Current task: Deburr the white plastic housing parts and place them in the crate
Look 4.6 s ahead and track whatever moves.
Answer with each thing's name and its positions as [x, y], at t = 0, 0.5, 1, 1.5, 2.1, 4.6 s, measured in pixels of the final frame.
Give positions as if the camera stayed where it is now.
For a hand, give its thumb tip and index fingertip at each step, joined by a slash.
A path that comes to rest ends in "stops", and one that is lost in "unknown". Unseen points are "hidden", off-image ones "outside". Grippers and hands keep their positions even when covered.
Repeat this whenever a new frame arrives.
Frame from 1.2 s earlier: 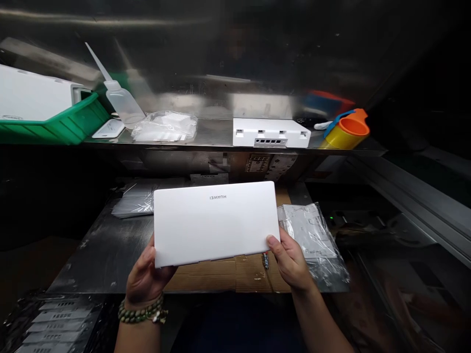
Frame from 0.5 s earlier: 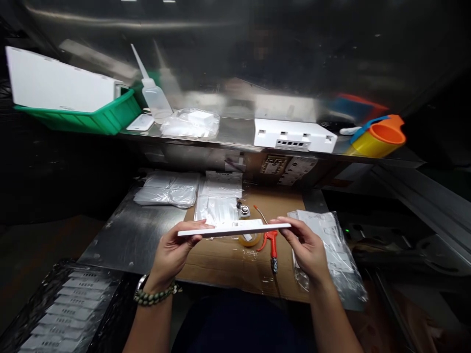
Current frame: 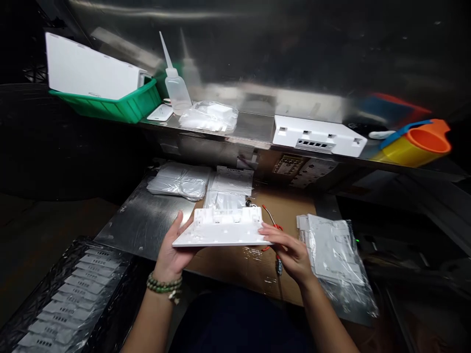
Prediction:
white plastic housing cover: [223, 228] [184, 221] [195, 218] [196, 210] [202, 211] [209, 240]
small white deburring tool: hidden hidden hidden hidden [182, 262] [265, 188]
left hand: [184, 217]/[197, 212] [158, 232]/[156, 211] [166, 226]/[173, 207] [162, 219]/[177, 196] [182, 219]/[186, 188] [165, 257]/[177, 215]
right hand: [274, 243]/[267, 241] [248, 227]/[251, 228] [258, 207]/[259, 205] [255, 209]/[255, 209] [193, 263]/[185, 258] [268, 191]/[265, 189]

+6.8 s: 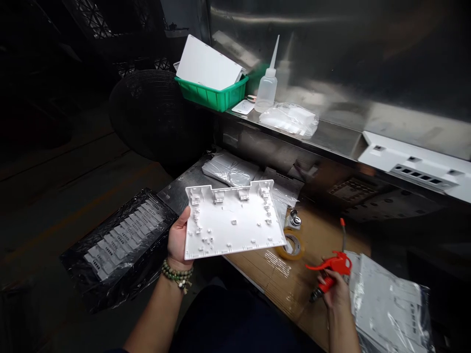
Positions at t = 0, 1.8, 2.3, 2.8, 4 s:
white plastic housing cover: [233, 221] [179, 239] [262, 268] [318, 293] [310, 258]
red air blow gun: [335, 266] [319, 272] [327, 272] hidden hidden
left hand: [190, 206]/[211, 195] [169, 246]/[171, 243] [246, 244]/[248, 242] [263, 222]/[264, 224] unknown
right hand: [328, 268]/[327, 255] [310, 261]/[301, 270] [304, 278]/[289, 270] [369, 334]/[350, 313] [345, 271]/[325, 261]

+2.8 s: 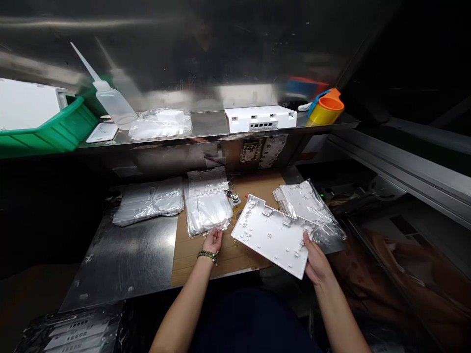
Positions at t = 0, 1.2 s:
white plastic housing cover: [273, 236] [254, 220]
right hand: [302, 232]/[292, 229] [272, 210]/[262, 213]

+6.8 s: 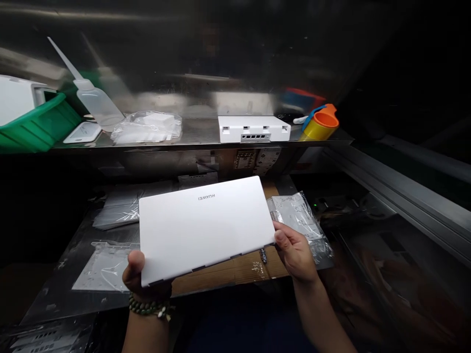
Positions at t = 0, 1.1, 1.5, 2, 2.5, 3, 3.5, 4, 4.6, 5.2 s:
white plastic housing cover: [205, 229] [211, 234] [223, 235] [204, 236] [166, 248] [160, 233] [167, 229] [167, 228] [167, 225] [162, 243]
small white deburring tool: hidden hidden hidden hidden hidden [184, 266] [168, 281] [181, 265] [205, 241] [233, 216]
left hand: [119, 245]/[158, 219] [165, 239]/[170, 232] [180, 244]/[191, 239] [121, 238]/[154, 233] [126, 268]/[138, 247] [116, 243]/[132, 222] [133, 226]/[143, 209] unknown
right hand: [275, 231]/[261, 220] [271, 235]/[269, 217] [272, 230]/[271, 216] [256, 236]/[251, 233] [222, 226]/[225, 221] [181, 269]/[173, 263] [169, 283]/[159, 280] [181, 270]/[171, 269] [206, 243]/[200, 240] [235, 219]/[229, 214]

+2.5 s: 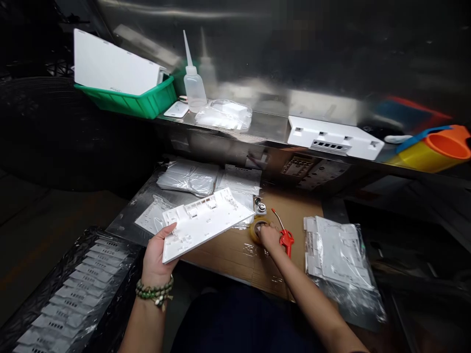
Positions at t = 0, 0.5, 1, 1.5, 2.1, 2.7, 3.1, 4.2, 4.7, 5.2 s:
white plastic housing cover: [206, 223] [211, 209] [220, 208] [219, 206] [219, 204] [211, 218] [212, 226] [233, 236] [232, 231] [229, 239]
small white deburring tool: hidden [226, 245] [212, 252] [225, 244] [249, 232] [282, 221] [301, 209] [292, 200] [246, 215] [267, 220]
left hand: [177, 225]/[186, 213] [183, 203]/[192, 191] [199, 195]/[204, 183] unknown
right hand: [254, 224]/[258, 220] [229, 248]/[224, 240] [218, 255]/[213, 249] [228, 249]/[222, 244] [253, 235]/[250, 230] [288, 224]/[284, 218] [304, 210]/[301, 205] [294, 199]/[291, 196] [251, 217]/[248, 208] [269, 217]/[270, 215]

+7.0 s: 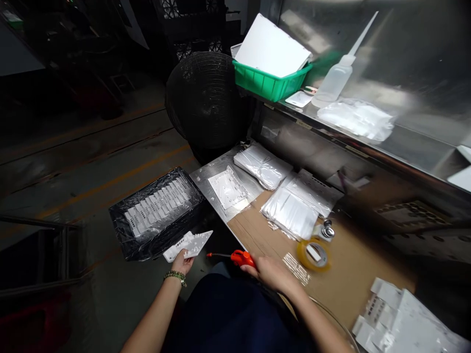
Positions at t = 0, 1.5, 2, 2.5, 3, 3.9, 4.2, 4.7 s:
white plastic housing cover: [188, 245] hidden [336, 284] [355, 306] [312, 242] [321, 239] [305, 238] [386, 326]
red air blow gun: [242, 259] [358, 280] [368, 274] [368, 274] [368, 274] [368, 274] [368, 274] hidden
clear plastic bag: hidden [294, 212] [294, 212] [295, 212] [289, 209] [304, 212] [310, 214] [403, 269]
right hand: [243, 266]/[248, 265] [351, 271]/[351, 270] [393, 340]/[372, 319] outside/[391, 349] [325, 261]/[323, 256] [320, 261]/[323, 254] [307, 255]/[307, 246] outside

